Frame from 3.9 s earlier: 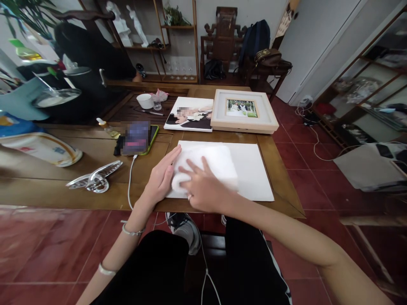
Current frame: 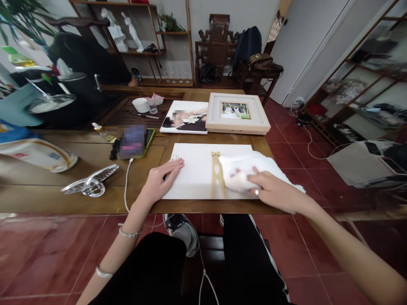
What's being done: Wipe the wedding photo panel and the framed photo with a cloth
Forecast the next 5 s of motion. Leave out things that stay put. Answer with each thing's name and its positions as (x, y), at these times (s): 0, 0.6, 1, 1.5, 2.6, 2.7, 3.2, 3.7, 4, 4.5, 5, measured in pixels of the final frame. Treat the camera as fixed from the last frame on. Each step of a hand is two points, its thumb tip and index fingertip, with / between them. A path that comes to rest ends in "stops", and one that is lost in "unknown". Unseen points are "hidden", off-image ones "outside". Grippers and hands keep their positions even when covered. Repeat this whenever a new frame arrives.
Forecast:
white folded cloth: (256, 174) (255, 180) (247, 167) (235, 187) (215, 174) (212, 161) (217, 197) (212, 160) (203, 177) (207, 149) (219, 146)
left hand: (180, 169)/(187, 166) (180, 169)/(186, 165) (180, 169)/(186, 165) (180, 169)/(186, 165) (180, 169)/(187, 165) (179, 169)/(187, 164) (179, 169)/(186, 164) (173, 167)/(182, 157) (168, 166)/(177, 152) (179, 169)/(185, 163) (179, 169)/(185, 163)
right hand: (251, 189)/(254, 195) (249, 201)/(245, 208) (236, 174)/(235, 180) (227, 213)/(215, 216) (199, 194)/(191, 192) (196, 178)/(189, 176) (198, 229)/(190, 224) (191, 174)/(185, 169) (188, 203)/(181, 204) (193, 152)/(190, 156) (206, 149)/(208, 152)

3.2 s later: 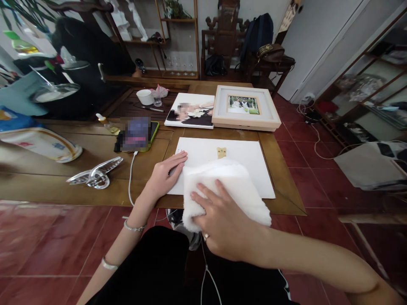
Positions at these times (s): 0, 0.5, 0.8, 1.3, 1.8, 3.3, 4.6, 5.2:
white folded cloth: (223, 195) (218, 156) (208, 173) (213, 144) (226, 142) (266, 179) (267, 168) (263, 174)
left hand: (184, 165)/(190, 159) (178, 162)/(187, 152) (173, 161)/(183, 147) (184, 164)/(189, 158) stops
right hand: (203, 227)/(195, 221) (196, 170)/(190, 165) (193, 199)/(186, 200) (198, 148)/(195, 151) (212, 145)/(214, 148) (263, 202)/(260, 209) (257, 183)/(261, 186) (256, 193)/(257, 199)

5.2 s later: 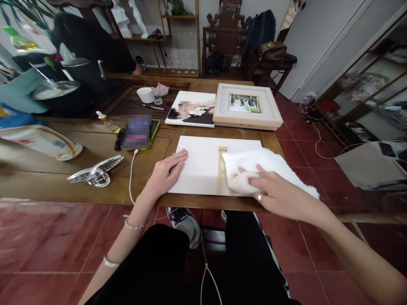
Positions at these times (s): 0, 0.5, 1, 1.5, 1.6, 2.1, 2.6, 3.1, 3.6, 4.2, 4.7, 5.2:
white folded cloth: (265, 173) (255, 158) (242, 173) (236, 149) (235, 149) (235, 189) (222, 151) (225, 177) (218, 162) (223, 149) (209, 177) (210, 146)
left hand: (185, 163)/(190, 156) (185, 163)/(190, 156) (185, 163)/(190, 156) (184, 162)/(191, 157) (184, 162)/(191, 157) (185, 163)/(191, 157) (185, 162)/(191, 157) (185, 163)/(191, 156) (184, 163)/(191, 157) (185, 162)/(191, 157) (174, 160)/(187, 150) (184, 164)/(191, 159)
right hand: (257, 192)/(258, 198) (245, 164)/(250, 168) (232, 194)/(223, 198) (224, 156)/(222, 161) (220, 153)/(215, 155) (213, 216)/(205, 208) (203, 163)/(198, 161) (206, 198)/(199, 197) (197, 181)/(191, 177) (201, 159)/(196, 154) (192, 206)/(186, 203) (196, 149)/(193, 152)

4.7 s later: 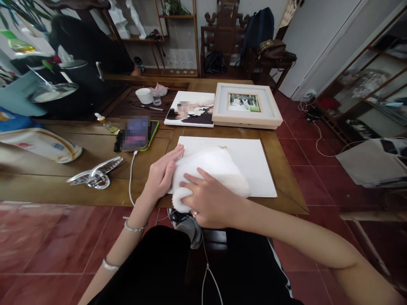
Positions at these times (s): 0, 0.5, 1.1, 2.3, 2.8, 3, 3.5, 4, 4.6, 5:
white folded cloth: (209, 177) (209, 145) (246, 144) (263, 163) (262, 165) (256, 152) (273, 190) (250, 152) (242, 164) (236, 163)
left hand: (173, 161)/(186, 150) (184, 164)/(190, 159) unknown
right hand: (192, 207)/(186, 204) (195, 149)/(192, 152) (234, 143)/(233, 148) (252, 174)/(254, 179) (250, 175)/(248, 180) (244, 156)/(238, 160) (267, 213)/(256, 219) (236, 151)/(230, 155) (230, 174)/(219, 175) (217, 177)/(210, 177)

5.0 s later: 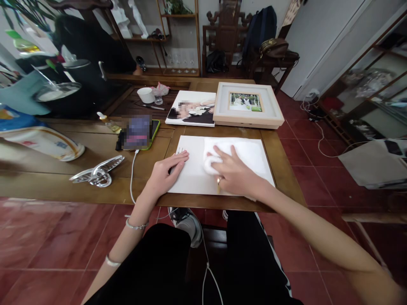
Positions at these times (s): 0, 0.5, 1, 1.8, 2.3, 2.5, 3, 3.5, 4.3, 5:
white folded cloth: (237, 163) (231, 161) (225, 189) (205, 170) (224, 152) (205, 143) (235, 142) (264, 168) (260, 165) (253, 148)
left hand: (185, 162)/(192, 158) (188, 167)/(192, 154) (186, 165)/(192, 153) (174, 160)/(185, 145) (186, 165)/(193, 159) (186, 165)/(193, 158) (186, 165)/(193, 160) (187, 166)/(192, 155) stops
right hand: (218, 176)/(210, 176) (213, 171)/(207, 171) (204, 215)/(198, 212) (188, 192)/(183, 191) (205, 155)/(204, 159) (189, 143)/(188, 147) (225, 139)/(223, 142) (255, 186)/(247, 189) (250, 179)/(242, 183) (240, 149)/(239, 154)

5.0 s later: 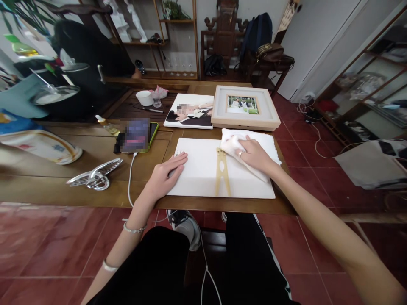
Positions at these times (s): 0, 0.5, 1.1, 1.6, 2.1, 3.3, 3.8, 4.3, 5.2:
white folded cloth: (251, 150) (264, 179) (256, 158) (257, 167) (244, 169) (229, 183) (222, 151) (220, 159) (220, 156)
right hand: (237, 151)/(237, 156) (260, 194)/(255, 199) (252, 164)/(255, 169) (251, 172)/(255, 179) (235, 185)/(225, 186) (214, 211)/(208, 212) (200, 164)/(196, 161) (200, 182)/(194, 178) (200, 170)/(194, 165)

